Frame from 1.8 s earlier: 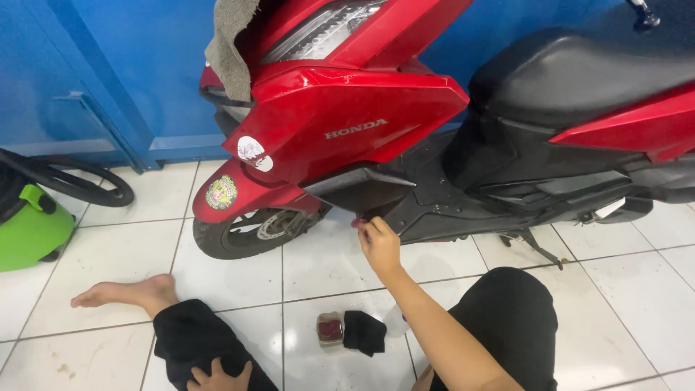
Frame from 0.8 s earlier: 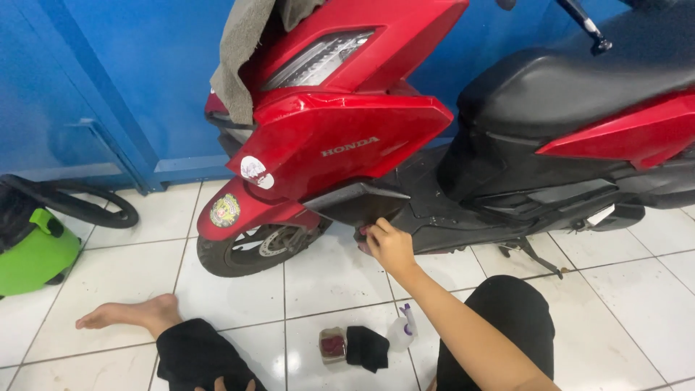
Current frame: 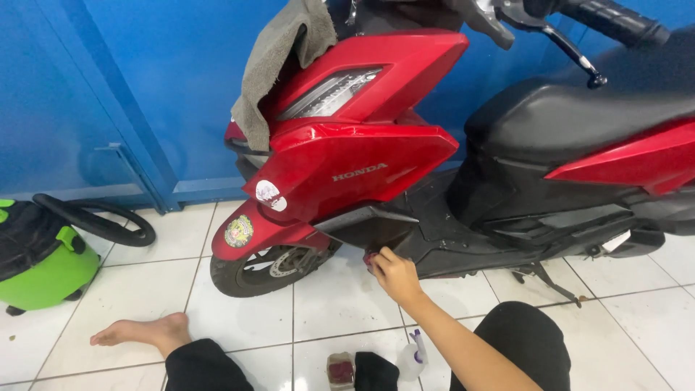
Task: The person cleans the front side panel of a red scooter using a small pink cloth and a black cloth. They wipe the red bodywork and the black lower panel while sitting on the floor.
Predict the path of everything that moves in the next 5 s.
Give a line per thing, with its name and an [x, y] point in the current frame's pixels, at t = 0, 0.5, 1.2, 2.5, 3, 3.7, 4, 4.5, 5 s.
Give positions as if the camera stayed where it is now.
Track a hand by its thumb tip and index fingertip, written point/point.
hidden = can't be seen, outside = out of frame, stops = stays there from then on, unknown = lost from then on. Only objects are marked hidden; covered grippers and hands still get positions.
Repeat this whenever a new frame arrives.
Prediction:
small pink cloth: [369, 258] [378, 253] [387, 226] [397, 213] [403, 217] [409, 217] [383, 219] [379, 221] [383, 251]
left hand: [90, 320]/[105, 347] [93, 308]/[102, 352] [102, 299]/[99, 348] [94, 305]/[101, 346] [114, 286]/[106, 342] [110, 290]/[104, 343] [101, 304]/[104, 344] [96, 321]/[103, 346] [97, 317]/[102, 343]
right hand: [372, 262]/[373, 262] [385, 256]/[382, 257] [387, 230]/[389, 227] [397, 211]/[395, 210] [406, 213]/[404, 212] [411, 216]/[406, 217] [390, 214]/[386, 215] [388, 220]/[386, 219] [384, 253]/[385, 254]

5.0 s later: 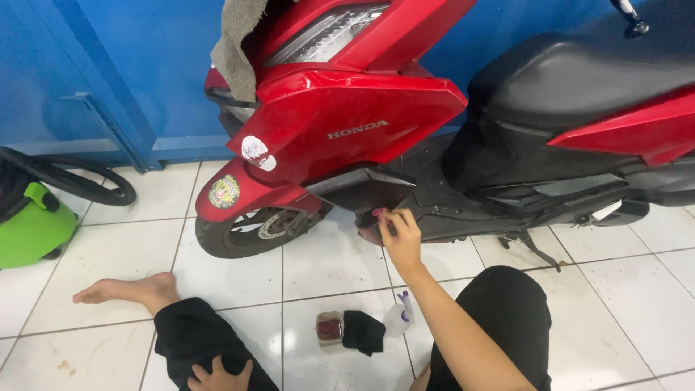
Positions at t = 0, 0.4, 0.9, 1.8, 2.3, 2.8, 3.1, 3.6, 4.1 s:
small pink cloth: [380, 215] [360, 219] [372, 215] [366, 223] [358, 165] [375, 184] [371, 201] [367, 235] [360, 263]
left hand: [78, 277]/[87, 303] [78, 277]/[88, 302] [81, 270]/[88, 304] [343, 266]/[328, 248] [360, 303]/[352, 276] [346, 269]/[341, 269] [343, 271]/[338, 268] [341, 270]/[337, 265] [334, 273]/[329, 274]
right hand: [381, 217]/[381, 218] [364, 224]/[366, 226] [373, 217]/[375, 222] [367, 224]/[370, 221] [363, 173]/[366, 170] [376, 186]/[375, 179] [375, 204]/[373, 195] [369, 237]/[366, 228] [362, 265]/[355, 260]

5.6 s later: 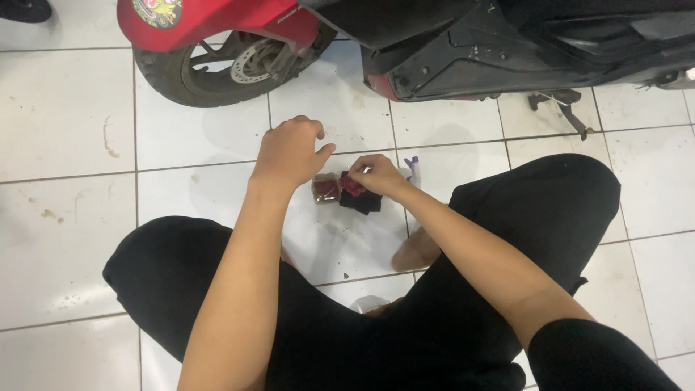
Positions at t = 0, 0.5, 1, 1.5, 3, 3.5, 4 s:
small pink cloth: [352, 182] [327, 190] stops
black cloth: [363, 199] [363, 199] [363, 199] [355, 193] [370, 160] [372, 162] [380, 156]
left hand: [328, 149]/[322, 139] [331, 151]/[323, 140] [334, 151]/[324, 145] [332, 161]/[326, 155] [354, 149]/[348, 139] [362, 153]/[344, 157] [374, 172]/[363, 160]
right hand: [351, 175]/[349, 176] [338, 183]/[335, 180] [345, 174]/[345, 174] [364, 206]/[367, 198] [378, 154]/[384, 154] [375, 164]/[375, 159] [393, 141]/[377, 143]

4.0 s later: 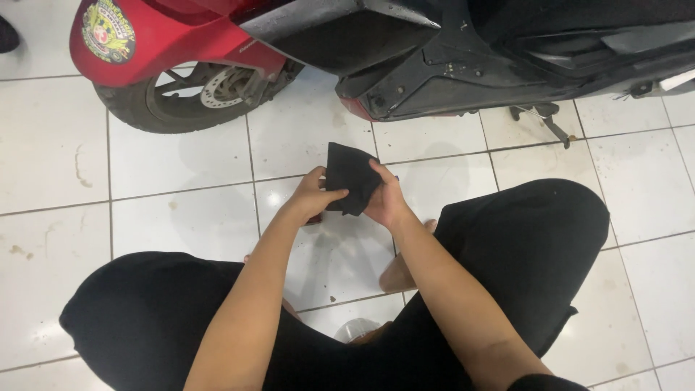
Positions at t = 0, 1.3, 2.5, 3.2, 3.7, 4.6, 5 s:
black cloth: [352, 178] [343, 179] outside hidden hidden hidden outside
left hand: [349, 193]/[338, 180] [319, 140]/[318, 151] [274, 100]/[288, 110] [299, 114]/[308, 117] [346, 153]/[340, 140] [334, 185]/[322, 175] [330, 188]/[316, 175]
right hand: [366, 161]/[352, 161] [352, 169]/[345, 156] [388, 42]/outside unknown

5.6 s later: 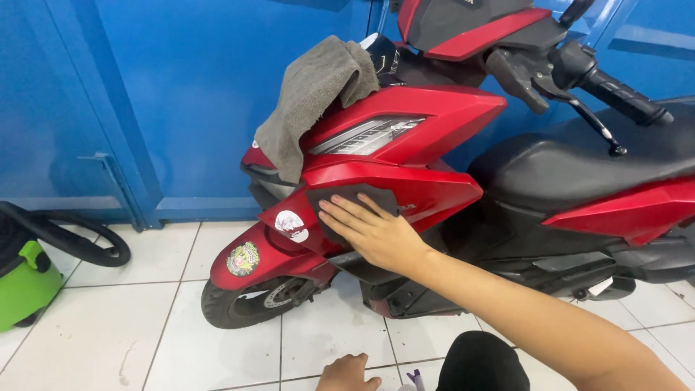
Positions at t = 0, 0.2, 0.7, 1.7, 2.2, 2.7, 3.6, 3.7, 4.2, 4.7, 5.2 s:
black cloth: [353, 211] [325, 202] [346, 203] [385, 189] [357, 192] [458, 200] [411, 186] [440, 191] [429, 185] [446, 179] [442, 177]
left hand: [381, 379]/[362, 364] [366, 377]/[348, 377] [380, 380]/[360, 376] [382, 385]/[363, 376] [379, 381]/[362, 375] [370, 389]/[360, 378] [383, 382]/[365, 376] [382, 385]/[364, 378] stops
right hand: [350, 232]/[321, 213] [312, 235]/[294, 200] [323, 239]/[312, 196] [350, 250]/[347, 190] [328, 252]/[320, 190] [410, 241]/[424, 191] [391, 208]/[371, 195] [413, 211]/[399, 197] [403, 208]/[394, 186] [419, 201]/[411, 175] [422, 197]/[417, 168]

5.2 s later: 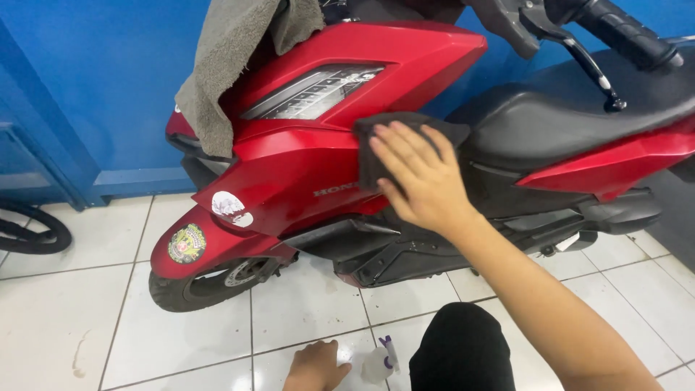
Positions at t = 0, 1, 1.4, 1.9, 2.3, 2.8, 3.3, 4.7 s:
black cloth: [408, 150] [417, 183] [327, 193] [276, 204] [262, 206] [336, 224] [334, 232] [444, 193]
left hand: [349, 364]/[332, 360] [351, 363]/[334, 353] [358, 361]/[338, 349] [354, 360]/[336, 354] [356, 366]/[337, 364] [360, 370]/[341, 364] [366, 369]/[347, 362] [360, 364]/[342, 357]
right hand: [384, 175]/[377, 139] [380, 204]/[384, 174] [310, 211]/[280, 191] [274, 225]/[227, 211] [258, 226]/[217, 215] [325, 260]/[298, 233] [341, 279]/[308, 244] [444, 198]/[410, 196]

